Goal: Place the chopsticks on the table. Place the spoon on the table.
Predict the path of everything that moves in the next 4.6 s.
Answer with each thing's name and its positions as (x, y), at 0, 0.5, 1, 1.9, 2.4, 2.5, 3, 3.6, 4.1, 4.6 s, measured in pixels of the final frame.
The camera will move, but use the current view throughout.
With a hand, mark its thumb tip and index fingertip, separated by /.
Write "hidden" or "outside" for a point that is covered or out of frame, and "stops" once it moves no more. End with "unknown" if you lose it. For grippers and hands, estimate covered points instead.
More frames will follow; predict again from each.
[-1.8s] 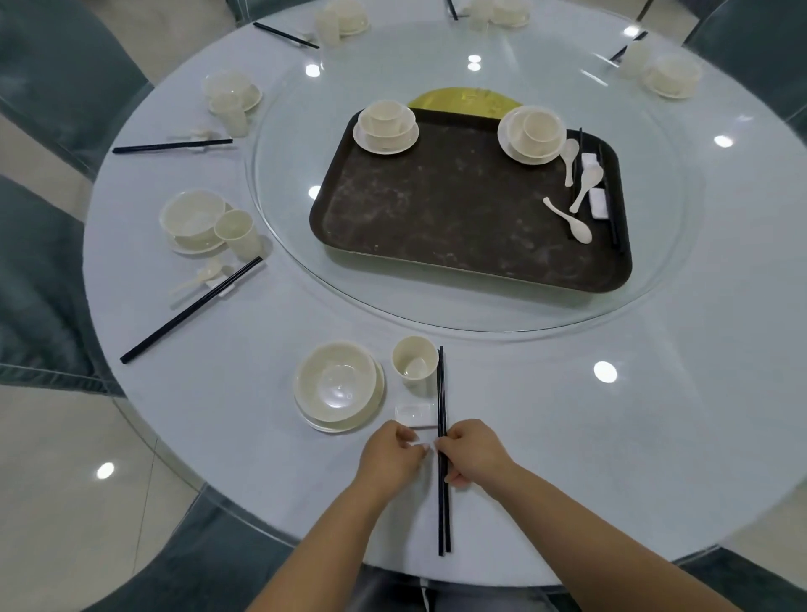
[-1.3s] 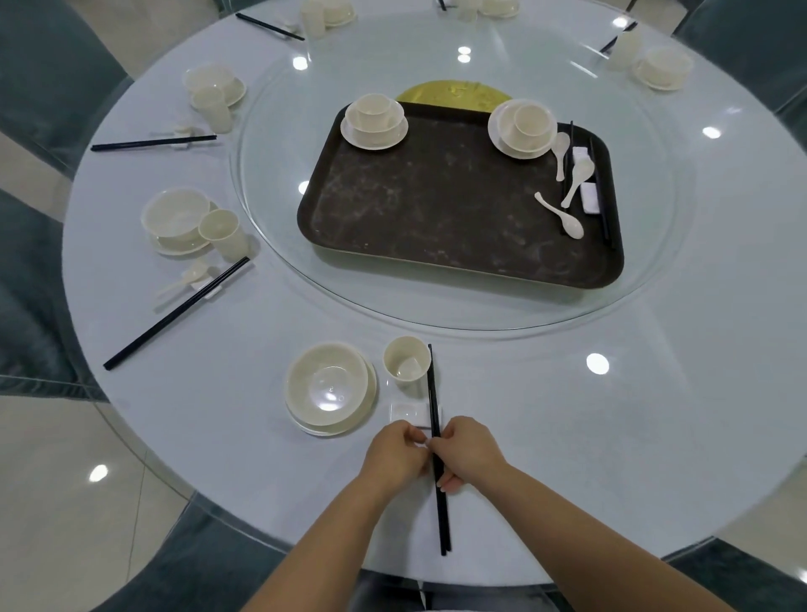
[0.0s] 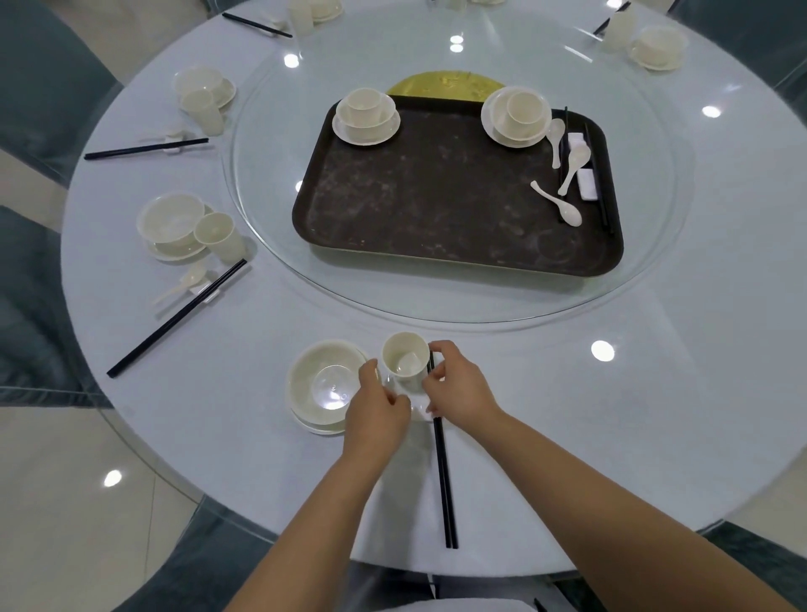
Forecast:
left hand: (397, 396)/(379, 360) (400, 419)/(397, 414) (416, 448)/(428, 434) (415, 457)/(450, 437) (415, 452)/(427, 422) (416, 450)/(427, 422) (413, 424)/(419, 411) (488, 269)/(498, 271) (502, 233)/(503, 235) (489, 234)/(491, 236)
right hand: (434, 378)/(425, 352) (437, 411)/(454, 410) (436, 435)/(444, 433) (431, 435)/(442, 437) (437, 440)/(441, 440) (437, 439)/(441, 441) (446, 416)/(456, 423) (549, 258)/(550, 268) (571, 204)/(572, 197) (552, 205)/(552, 202)

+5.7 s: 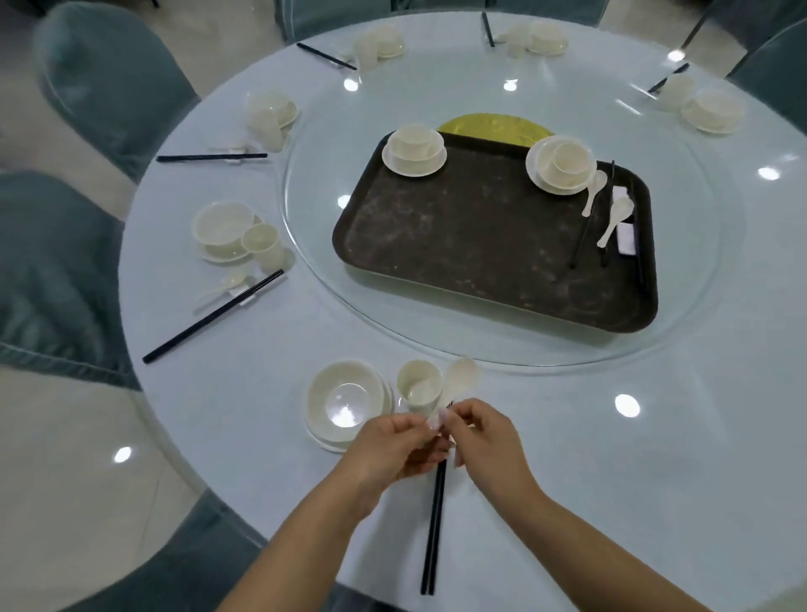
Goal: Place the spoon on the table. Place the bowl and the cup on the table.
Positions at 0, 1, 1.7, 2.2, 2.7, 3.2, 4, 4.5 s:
white soup spoon: (453, 390) (421, 447) stops
left hand: (443, 417)/(449, 431) (420, 492)/(404, 505) (416, 491)/(404, 504) (405, 444)/(395, 469) (500, 369)/(502, 388) (753, 507)/(747, 531) outside outside
right hand: (443, 411)/(441, 424) (423, 467)/(430, 495) (427, 465)/(434, 484) (449, 436)/(450, 460) (545, 396)/(535, 406) (794, 537)/(771, 545) outside outside

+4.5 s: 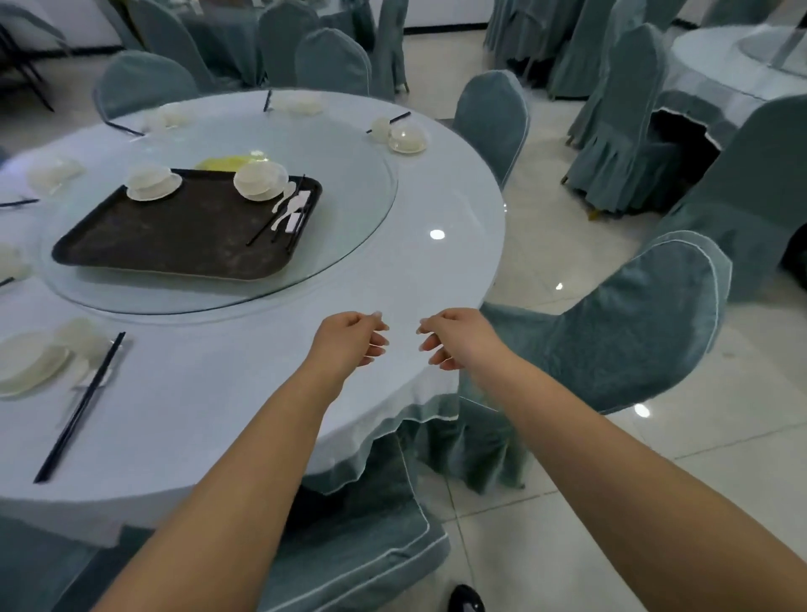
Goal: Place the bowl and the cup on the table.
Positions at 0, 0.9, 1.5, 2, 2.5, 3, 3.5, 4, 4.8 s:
dark brown serving tray: (198, 222) (198, 222) (198, 222) (198, 222) (219, 229) (238, 227) (249, 236) (255, 228) (258, 216)
round glass turntable: (224, 191) (224, 191) (224, 191) (224, 191) (240, 198) (239, 194) (233, 205) (233, 201) (232, 190)
white bowl with saucer: (261, 183) (261, 183) (261, 183) (261, 183) (261, 183) (261, 183) (261, 183) (261, 183) (265, 158)
small white cup: (257, 175) (257, 175) (257, 175) (257, 175) (257, 175) (257, 175) (257, 175) (257, 175) (267, 156)
left hand: (374, 310)/(385, 328) (355, 261)/(368, 266) (327, 249)/(314, 253) (292, 263)/(277, 262) (303, 251)/(295, 254) (300, 232)/(297, 234) (260, 230)/(245, 231) (275, 231)/(254, 233) (278, 226)/(257, 227)
right hand: (424, 320)/(419, 332) (401, 248)/(402, 258) (396, 215)/(396, 223) (332, 219)/(333, 227) (324, 220)/(324, 227) (321, 198)/(322, 206) (301, 183)/(301, 189) (289, 178)/(291, 182) (293, 176)/(291, 179)

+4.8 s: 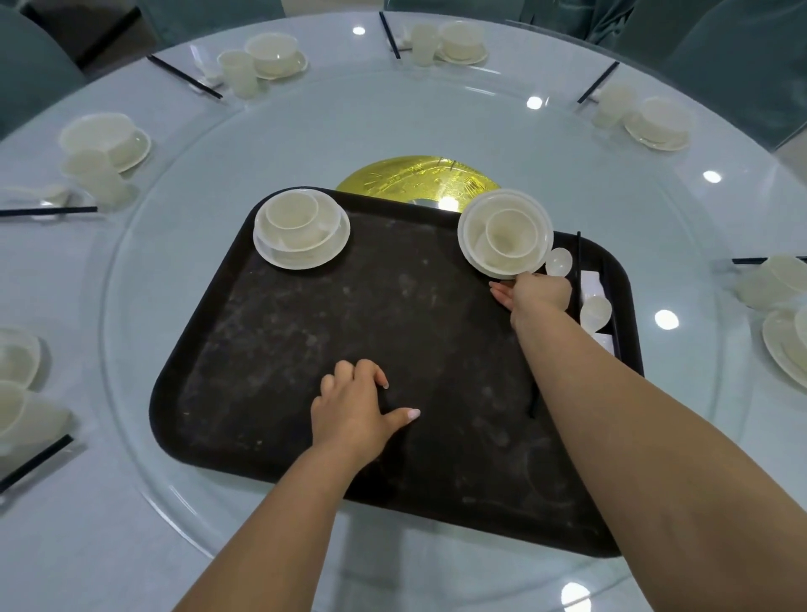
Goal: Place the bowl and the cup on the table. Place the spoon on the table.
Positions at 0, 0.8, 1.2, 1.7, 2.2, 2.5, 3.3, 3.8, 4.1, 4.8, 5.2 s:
dark brown serving tray: (401, 360) (418, 372) stops
round glass turntable: (417, 247) (425, 262) stops
white bowl with saucer: (504, 237) (444, 363) (303, 603) outside outside outside stops
small white cup: (511, 235) (449, 349) (317, 564) outside outside outside outside outside outside outside outside
left hand: (418, 402)/(385, 378) (377, 393)/(372, 379) (242, 581)/(226, 528) outside outside outside outside outside outside outside/(298, 556) (412, 531)/(426, 499)
right hand: (528, 288)/(523, 281) (477, 399)/(470, 401) outside outside outside outside outside outside outside (550, 574)/(564, 500) (567, 592)/(558, 532)

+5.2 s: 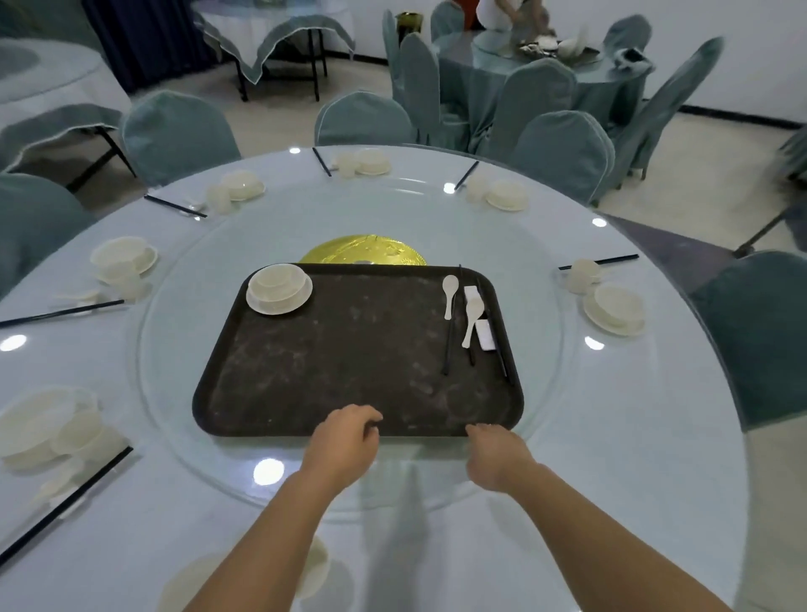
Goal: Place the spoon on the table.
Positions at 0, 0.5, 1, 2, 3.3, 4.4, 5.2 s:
white chopstick rest: (485, 334) (485, 334) (482, 333) (484, 338) (437, 404) outside outside
left hand: (372, 422)/(380, 412) (411, 409)/(395, 388) (408, 419)/(391, 390) (407, 422)/(391, 391) (402, 437)/(389, 419) outside outside
right hand: (474, 456)/(469, 432) (497, 365)/(493, 358) (477, 343)/(489, 340) (482, 348)/(481, 323) (446, 393)/(460, 395) outside outside

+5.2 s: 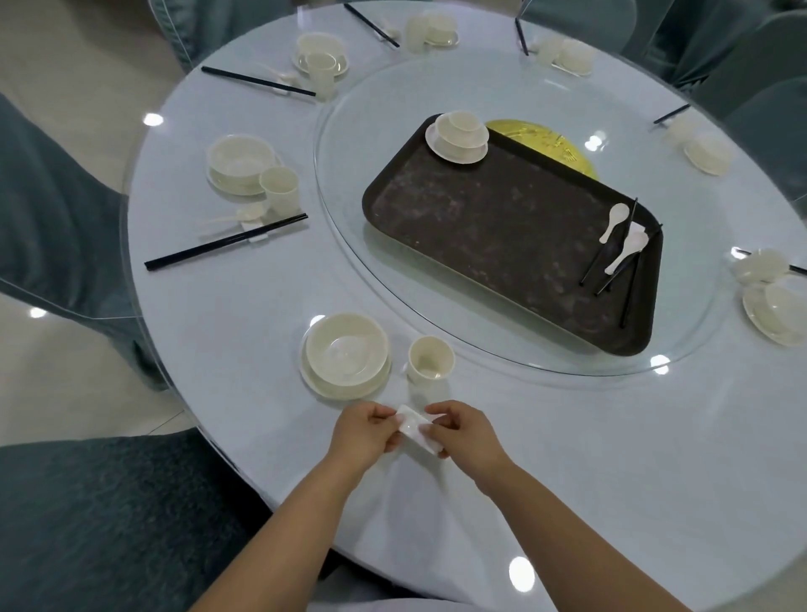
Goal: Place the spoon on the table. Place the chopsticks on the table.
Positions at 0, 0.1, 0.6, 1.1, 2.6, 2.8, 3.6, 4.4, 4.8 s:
white soup spoon: (628, 249) (628, 249) (628, 249) (628, 249) (628, 249) (628, 249) (642, 253) (524, 286) (462, 390)
left hand: (399, 417)/(398, 420) (395, 414)/(395, 419) (400, 406)/(391, 418) (405, 407)/(393, 418) (542, 290)/(530, 292) (527, 289)/(517, 290) (529, 291)/(516, 292) (534, 302)/(540, 314) (470, 411)/(470, 426)
right hand: (424, 428)/(424, 416) (432, 429)/(432, 419) (439, 422)/(441, 417) (442, 421)/(445, 417) (628, 293)/(620, 297) (623, 267)/(621, 274) (626, 267)/(627, 276) (537, 315)/(532, 336) (468, 394)/(466, 406)

